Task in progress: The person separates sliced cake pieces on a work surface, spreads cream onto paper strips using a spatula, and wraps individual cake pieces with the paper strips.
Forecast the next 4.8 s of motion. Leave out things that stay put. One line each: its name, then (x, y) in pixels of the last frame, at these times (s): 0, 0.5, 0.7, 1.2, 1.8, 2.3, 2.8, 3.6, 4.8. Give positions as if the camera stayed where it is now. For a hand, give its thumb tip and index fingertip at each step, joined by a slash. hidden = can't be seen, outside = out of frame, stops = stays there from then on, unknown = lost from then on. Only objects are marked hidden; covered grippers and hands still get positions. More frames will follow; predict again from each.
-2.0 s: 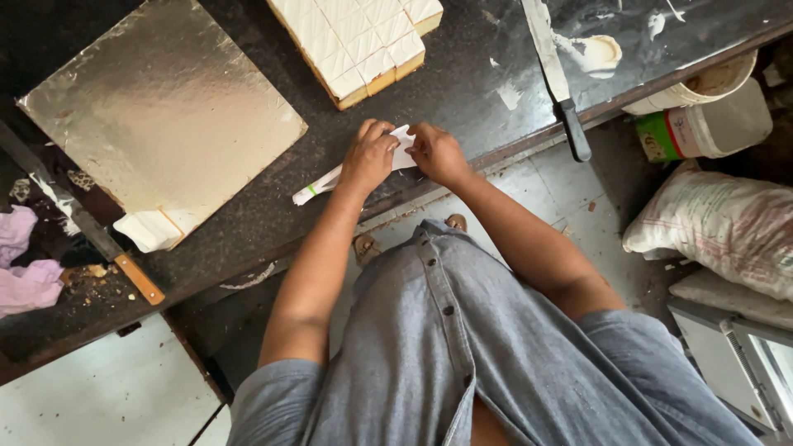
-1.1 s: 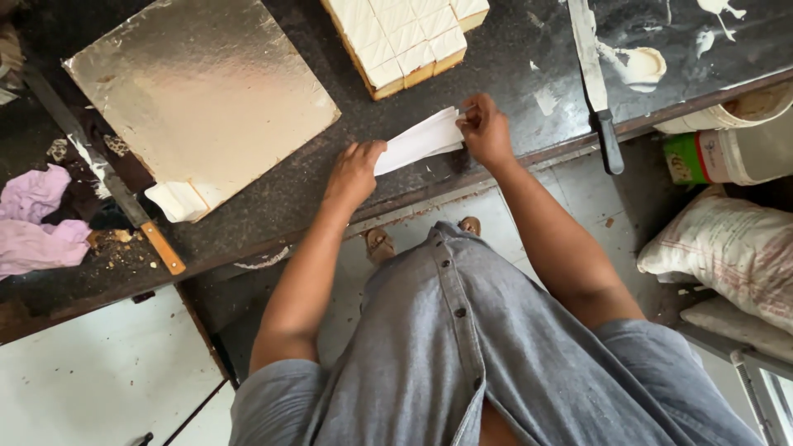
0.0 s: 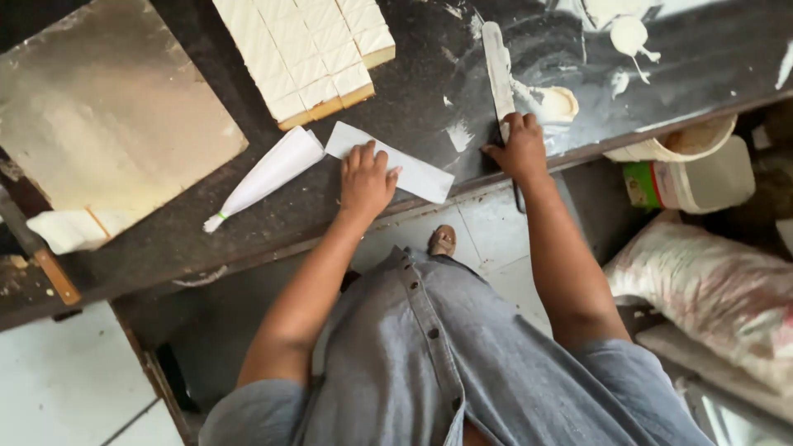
white paper strip: (390, 162) (372, 194) (369, 190) (357, 175) (336, 179) (376, 133) (387, 129) (396, 121) (434, 125)
black-handled icing spatula: (504, 111) (557, 130) (562, 149) (602, 130) (464, 169) (547, 140) (561, 221) (506, 121) (480, 160)
left hand: (398, 171)/(384, 156) (390, 208)/(375, 177) (398, 193)/(371, 169) (377, 203)/(373, 176) (381, 194)/(348, 167) (417, 158)/(409, 132) (416, 153)/(419, 124) (392, 173)/(381, 153) (391, 170)/(395, 161)
right hand: (487, 150)/(506, 120) (555, 175)/(569, 127) (562, 165)/(570, 142) (588, 150)/(600, 127) (474, 185)/(474, 155) (539, 164)/(547, 128) (564, 238)/(573, 204) (503, 142)/(494, 116) (489, 183)/(486, 158)

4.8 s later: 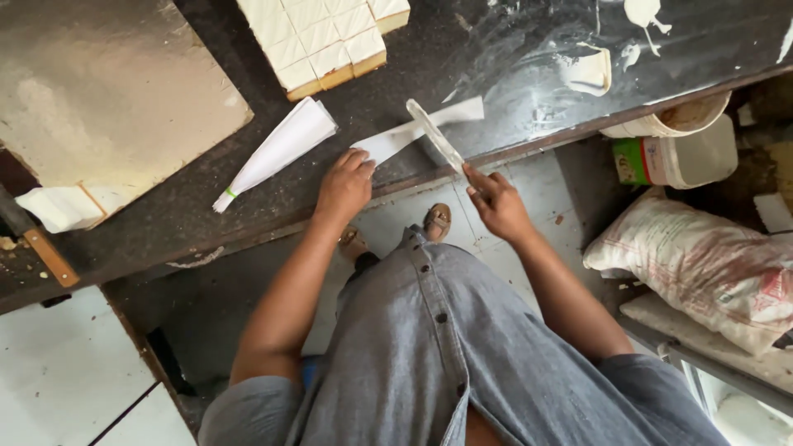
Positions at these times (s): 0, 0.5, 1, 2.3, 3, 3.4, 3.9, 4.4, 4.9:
white paper strip: (415, 129) (420, 125) (406, 118) (415, 119) (406, 118) (397, 122) stops
black-handled icing spatula: (461, 167) (459, 184) (494, 146) (393, 207) (469, 153) (530, 135) (498, 65) (453, 42) (453, 42)
small frosted cake piece: (365, 51) (365, 51) (365, 51) (365, 51) (365, 51) (365, 51) (365, 51) (346, 37) (353, 37)
left hand: (369, 174)/(373, 164) (377, 150)/(382, 127) (358, 163)/(363, 151) (347, 187)/(349, 168) (343, 177)/(344, 162) (346, 198)/(335, 174) (405, 398)/(403, 375) (229, 424)/(216, 403) (111, 292)/(105, 275)
right hand: (468, 192)/(467, 166) (464, 205)/(462, 179) (498, 161)/(492, 135) (405, 226)/(401, 197) (473, 175)/(472, 147) (526, 152)/(531, 128) (455, 75)/(464, 32) (362, 70)/(381, 33) (375, 66)/(394, 38)

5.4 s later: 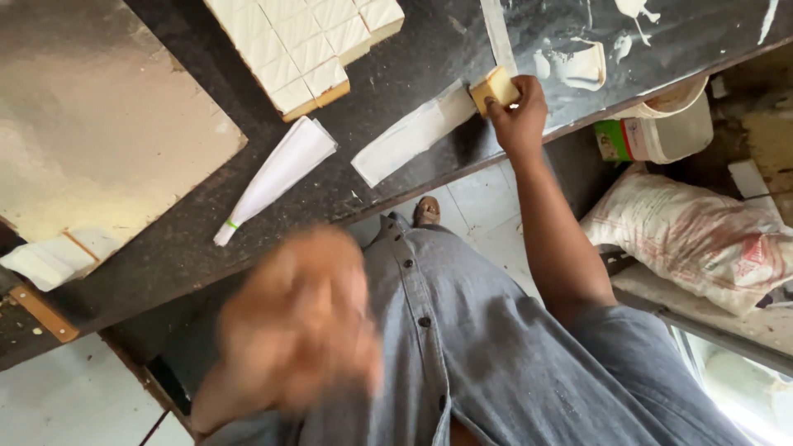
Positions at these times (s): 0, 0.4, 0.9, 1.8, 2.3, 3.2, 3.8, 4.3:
white paper strip: (414, 134) (407, 133) (407, 134) (403, 142) (396, 144) (389, 148) (389, 149) (382, 154)
small frosted cake piece: (494, 90) (475, 86) (472, 92) (449, 113) (425, 134) (406, 146) (405, 145) (386, 157)
left hand: (365, 323)/(365, 315) (362, 187)/(352, 164) (365, 184)/(347, 157) (368, 184)/(355, 160) (367, 184)/(353, 162) (368, 185)/(357, 169) stops
right hand: (489, 98)/(512, 82) (467, 102)/(490, 78) (473, 97)/(489, 97) (442, 130)/(469, 103) (427, 146)/(439, 125) (409, 159)/(423, 137) (407, 159)/(427, 131) (389, 172)/(399, 145)

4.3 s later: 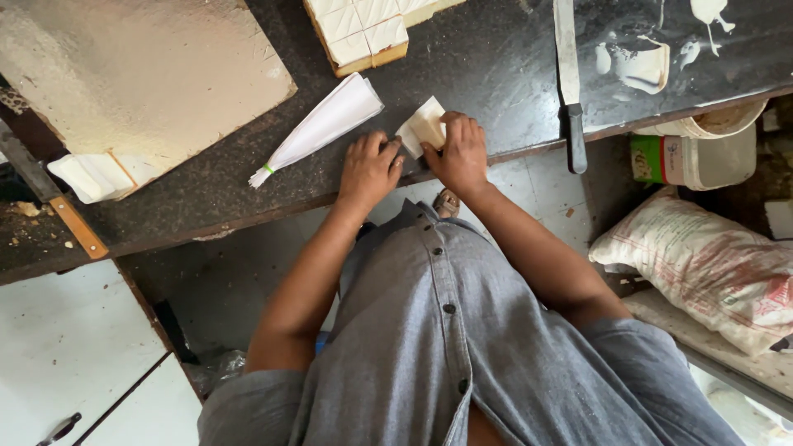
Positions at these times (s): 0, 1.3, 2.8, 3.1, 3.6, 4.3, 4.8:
bundle of white paper strips with green band: (318, 128) (318, 128) (318, 128) (318, 128) (318, 128) (348, 153) (348, 161)
white paper strip: (420, 128) (382, 174) (92, 135) (79, 140) (87, 156) stops
small frosted cake piece: (429, 126) (382, 174) (92, 135) (79, 140) (87, 156) stops
left hand: (401, 159)/(398, 141) (386, 173)/(344, 156) (140, 192)/(54, 160) (136, 193)/(49, 164) (232, 211)/(173, 164) (327, 182)/(318, 144) (330, 188)/(322, 153)
right hand: (425, 146)/(442, 119) (392, 198)/(387, 151) (65, 102)/(106, 88) (68, 115)/(85, 109) (177, 214)/(158, 168) (394, 124)/(405, 112) (391, 132)/(401, 115)

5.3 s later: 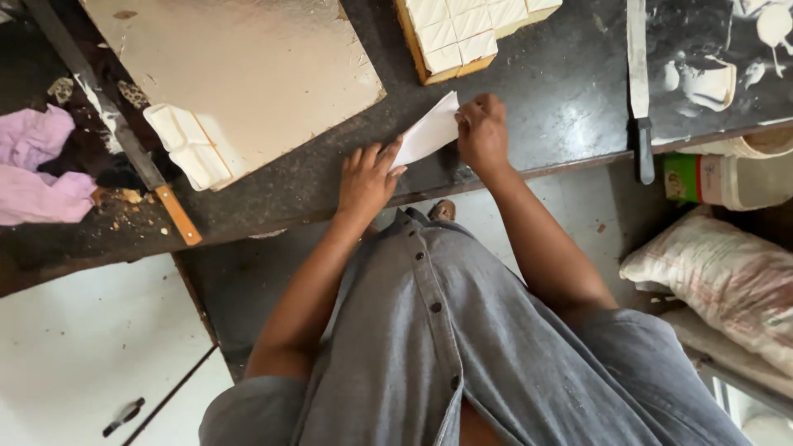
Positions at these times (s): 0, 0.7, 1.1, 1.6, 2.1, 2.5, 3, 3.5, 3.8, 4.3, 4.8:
bundle of white paper strips with green band: (415, 140) (432, 131) (414, 140) stops
white paper strip: hidden (511, 132) (528, 131) (508, 131) (507, 129) (510, 133) (519, 126) (524, 123) (531, 128) (526, 133) (543, 125)
black-handled icing spatula: (639, 87) (639, 87) (639, 87) (605, 88) (634, 113) (648, 144) (655, 145) (667, 181) (621, 170) (630, 161) (561, 208)
left hand: (401, 170)/(399, 138) (435, 174)/(439, 143) (479, 146)/(480, 128) (468, 133)/(470, 128) (482, 149)/(486, 128) (492, 159)/(489, 135) (485, 160)/(490, 137) (487, 157)/(496, 133) (496, 161)/(504, 137) (479, 180)/(484, 166) (483, 184)/(487, 168)
right hand: (465, 119)/(462, 115) (583, 117)/(583, 113) (590, 112)/(584, 109) (590, 105)/(596, 82) (625, 137)/(647, 97) (630, 157)/(661, 120) (641, 168)/(641, 138) (658, 191)/(648, 183) (605, 190)/(603, 166) (614, 180)/(612, 153) (547, 229)/(546, 204)

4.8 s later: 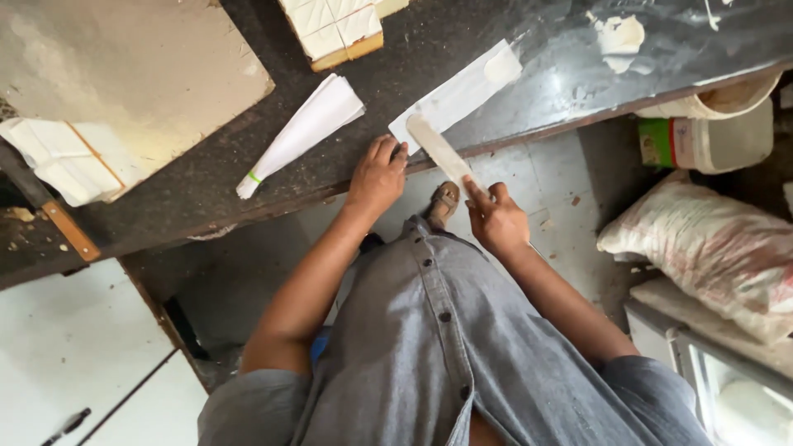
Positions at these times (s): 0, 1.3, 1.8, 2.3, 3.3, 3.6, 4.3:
white paper strip: (456, 95) (438, 98) (456, 90) (456, 85) (454, 86) (453, 85) (450, 91)
black-handled icing spatula: (466, 181) (538, 114) (567, 18) (559, 24) stops
small frosted cake piece: (361, 31) (361, 31) (361, 31) (358, 19) (521, 29) (518, 27) (505, 35)
left hand: (402, 164)/(404, 146) (390, 152)/(385, 152) (390, 114)/(385, 103) (385, 118)/(382, 108) (393, 105)/(390, 101) stops
right hand: (469, 204)/(465, 178) (538, 141)/(533, 113) (541, 45)/(549, 25) (360, 59)/(374, 22) (517, 54)/(539, 33) (516, 53)/(538, 29) (508, 56)/(524, 44)

